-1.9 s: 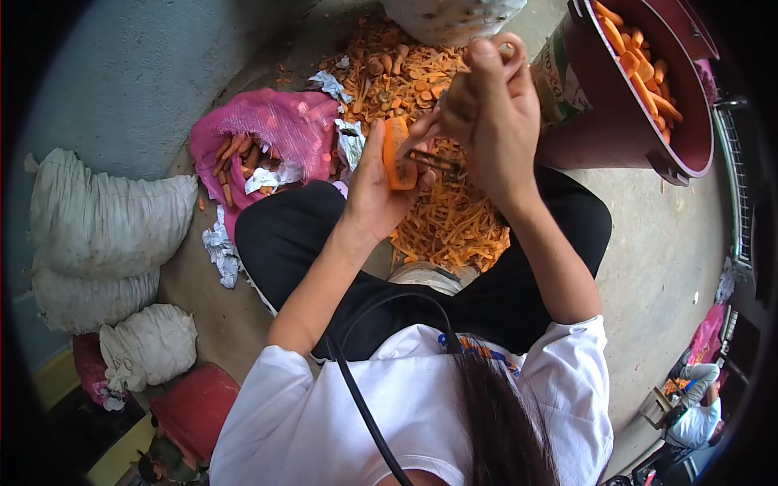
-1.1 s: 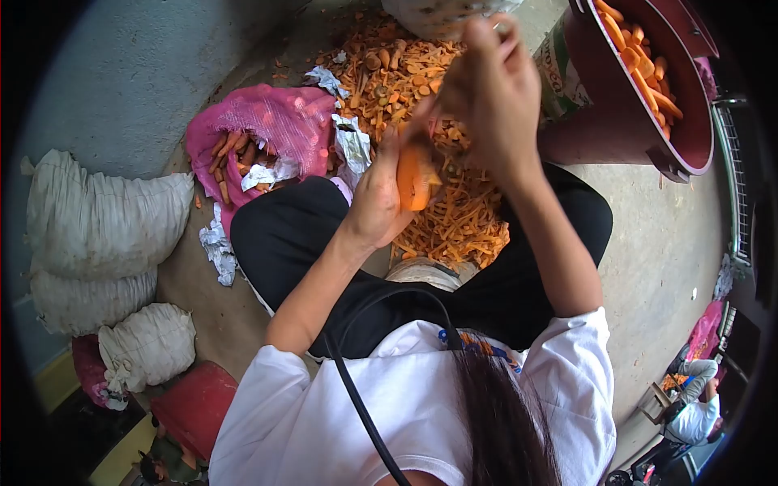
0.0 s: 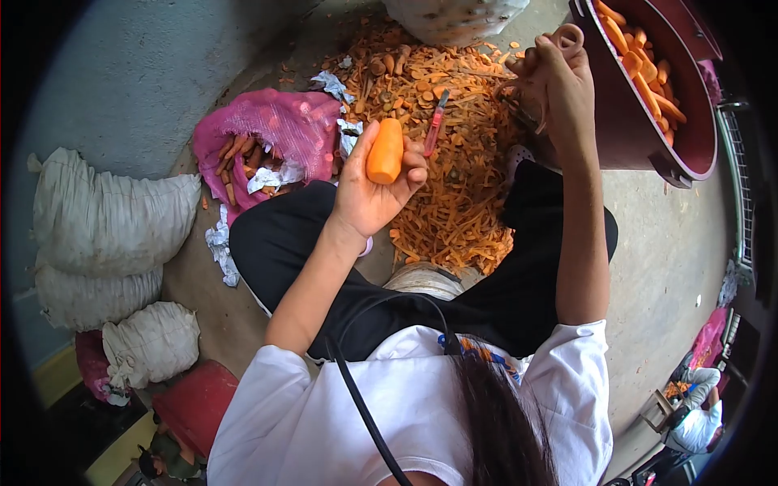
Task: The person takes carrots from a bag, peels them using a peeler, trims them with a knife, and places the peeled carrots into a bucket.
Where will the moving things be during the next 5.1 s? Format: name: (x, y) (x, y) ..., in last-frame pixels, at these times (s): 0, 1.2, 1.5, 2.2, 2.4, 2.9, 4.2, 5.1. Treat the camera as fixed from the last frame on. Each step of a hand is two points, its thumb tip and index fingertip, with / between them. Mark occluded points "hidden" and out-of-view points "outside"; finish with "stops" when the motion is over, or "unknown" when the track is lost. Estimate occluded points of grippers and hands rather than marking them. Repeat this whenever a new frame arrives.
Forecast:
short peeled carrot: (385, 151) (435, 196) (439, 206) (441, 207) (492, 141) hidden hidden hidden
pink Y-shaped peeler: (535, 75) (505, 91) (483, 121) (525, 83) hidden hidden (453, 168) (453, 168)
red-handled knife: (435, 124) (435, 124) (435, 124) (435, 124) (435, 124) (435, 124) (442, 120) (448, 67)
left hand: (368, 120)/(404, 134) (406, 170)/(448, 165) (412, 179)/(456, 185) (423, 182)/(452, 189) (500, 100)/(510, 125) (338, 85)/(359, 83) (274, 151)/(278, 155) (368, 53)/(390, 57)
right hand: (542, 37)/(541, 42) (543, 48)/(536, 62) (520, 74)/(520, 82) (532, 56)/(537, 58) (476, 134)/(485, 132) (459, 160)/(469, 160) (437, 125)/(446, 123) (445, 72)/(452, 79)

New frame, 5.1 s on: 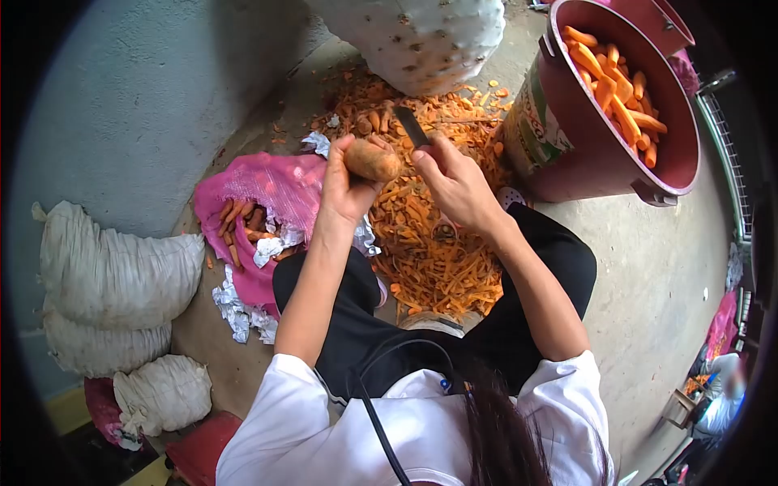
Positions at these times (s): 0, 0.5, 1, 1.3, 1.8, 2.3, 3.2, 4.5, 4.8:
large thick carrot: (372, 160) (385, 152) (396, 158) (395, 158) (397, 156) (375, 153) (327, 145) (388, 158) (388, 154)
pink Y-shaped peeler: (445, 226) (445, 226) (445, 226) (445, 226) (445, 226) (445, 226) (442, 219) (380, 167) (392, 157)
red-handled knife: (424, 146) (447, 136) (428, 154) (420, 161) (420, 169) (424, 181) (379, 168) stops
left hand: (349, 135)/(370, 135) (410, 161)/(381, 127) (412, 172)/(386, 136) (407, 175)/(381, 136) (404, 180)/(384, 148) (398, 168)/(368, 142) (268, 140)/(336, 136) (365, 149)/(393, 157) (365, 143)/(399, 143)
right hand: (420, 156)/(429, 156) (412, 154)/(457, 166) (382, 186)/(439, 172) (379, 180)/(435, 181) (387, 173)/(431, 186) (398, 140)/(414, 185) (437, 198)/(452, 188) (411, 98)/(418, 110) (416, 91)/(423, 108)

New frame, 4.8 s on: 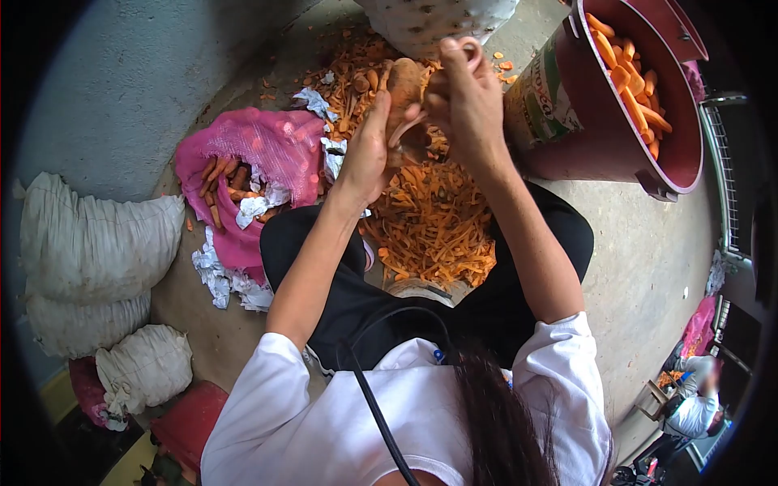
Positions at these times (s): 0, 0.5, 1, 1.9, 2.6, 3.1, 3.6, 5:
large thick carrot: (405, 107) (420, 144) (390, 118) (408, 141) (421, 168) (415, 157) stops
pink Y-shaped peeler: (435, 102) (494, 65) (501, 88) (434, 121) (447, 112) (475, 72) (511, 67) (482, 89)
left hand: (382, 92)/(417, 97) (403, 121)/(436, 134) (363, 97)/(408, 101) (380, 109)/(406, 114) (401, 114)/(439, 119) (395, 121)/(440, 122) (396, 126)/(438, 134) (399, 124)/(438, 135)
right hand: (450, 43)/(453, 62) (503, 19)/(500, 31) (484, 54)/(491, 59) (450, 46)/(446, 61) (468, 40)/(464, 57) (510, 17)/(499, 31) (542, 19)/(536, 31) (525, 23)/(521, 43)

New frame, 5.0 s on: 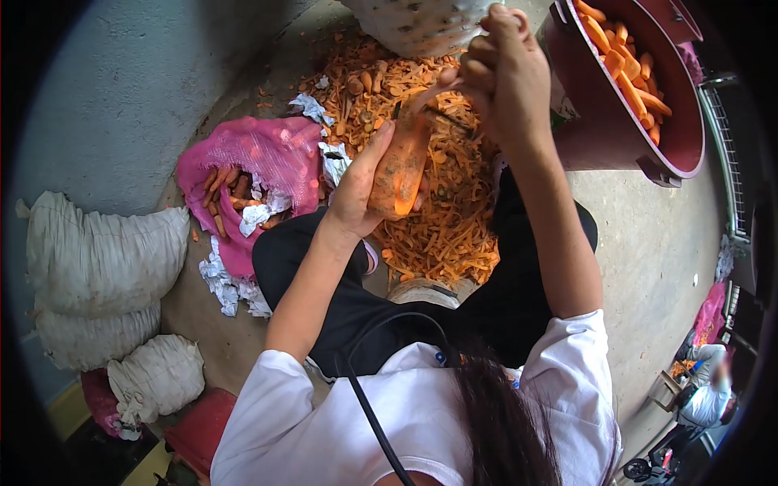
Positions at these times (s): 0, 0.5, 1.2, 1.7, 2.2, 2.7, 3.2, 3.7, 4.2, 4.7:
large thick carrot: (402, 158) (382, 140) (387, 145) (380, 140) (399, 147) (395, 140) (409, 163) (403, 151) (392, 140) (381, 137)
pink Y-shaped peeler: (462, 83) (433, 128) (434, 97) (411, 144) (495, 72) (418, 137) (439, 106) (436, 119) (430, 136) (421, 138)
left hand: (382, 125)/(423, 133) (358, 118)/(394, 116) (365, 119)/(399, 116) (353, 119)/(393, 116) (371, 120)/(420, 116) (365, 120)/(392, 146) (383, 129)/(431, 129) (372, 121)/(413, 124) (367, 121)/(404, 117) (355, 123)/(382, 138)
right hand: (500, 9)/(499, 31) (402, 111)/(416, 117) (470, 37)/(455, 40) (425, 54)/(413, 76) (553, 4)/(529, 16) (435, 51)/(421, 70) (464, 19)/(455, 40) (409, 95)/(428, 99) (474, 49)/(439, 62) (449, 49)/(433, 69)

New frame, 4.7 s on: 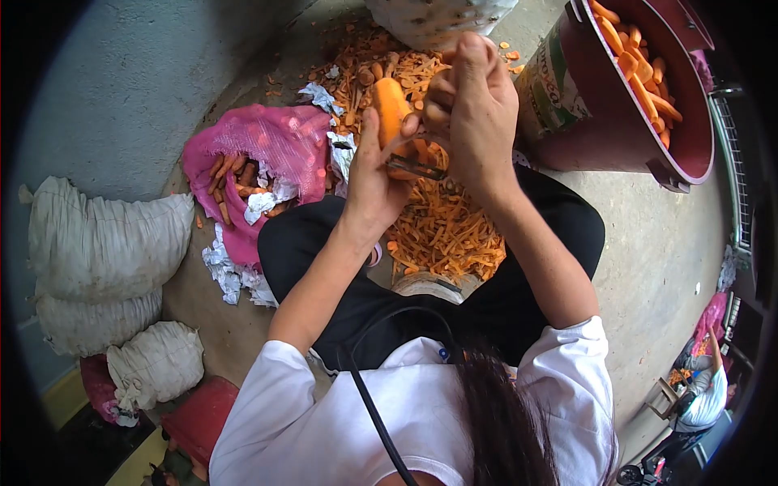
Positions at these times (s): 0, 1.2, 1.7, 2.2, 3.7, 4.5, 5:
large thick carrot: (394, 124) (416, 150) (393, 129) (392, 129) (412, 142) (407, 133) (426, 151)
pink Y-shaped peeler: (435, 125) (498, 58) (448, 123) (464, 104) (464, 112) (433, 122) (504, 66)
left hand: (367, 109)/(395, 125) (391, 125)/(435, 132) (360, 106)/(407, 106) (360, 102)/(404, 104) (385, 113)/(428, 109) (368, 122)/(420, 123) (391, 128)/(440, 143)
right hand: (467, 38)/(450, 57) (487, 1)/(488, 27) (407, 117)/(428, 120) (509, 25)/(480, 36) (516, 25)/(490, 41) (441, 36)/(433, 63) (560, 1)/(543, 21)

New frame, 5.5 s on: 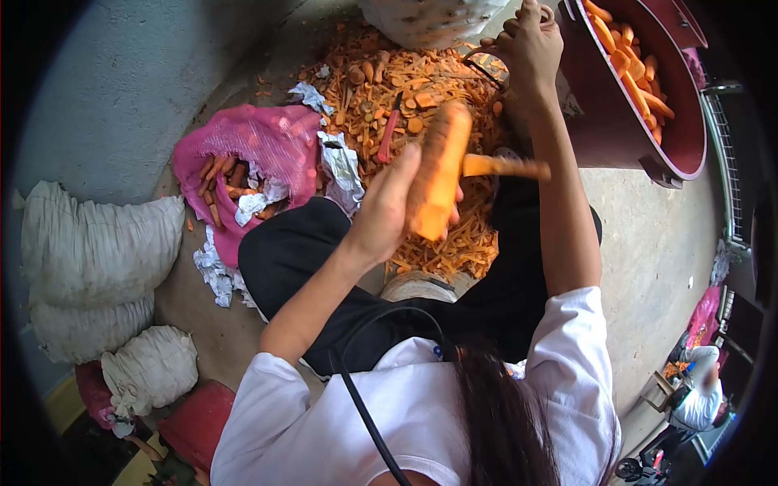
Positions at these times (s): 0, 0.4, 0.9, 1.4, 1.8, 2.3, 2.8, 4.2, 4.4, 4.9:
large thick carrot: (438, 170) (402, 146) (400, 139) (413, 162) (399, 140) (403, 156) (407, 161) (402, 141) (400, 142) (414, 151)
pink Y-shaped peeler: (506, 51) (466, 88) (434, 122) (502, 57) (429, 151) (490, 67) (465, 66) (437, 144) (431, 146) (443, 128)
left hand: (410, 146)/(451, 158) (379, 122)/(420, 121) (378, 123)/(409, 124) (382, 134)/(433, 141) (372, 129)/(409, 125) (370, 131)/(417, 132) (381, 139)/(423, 145) (376, 122)/(410, 138) (375, 126)/(413, 134) (389, 131)/(425, 124)
right hand: outside/(521, 7) (510, 5)/(478, 11) (457, 33)/(442, 53) (552, 1)/(531, 9) (453, 59)/(442, 79) (545, 3)/(519, 13) outside/(477, 12) (465, 48)/(443, 67) (448, 52)/(441, 72) (464, 29)/(453, 51)

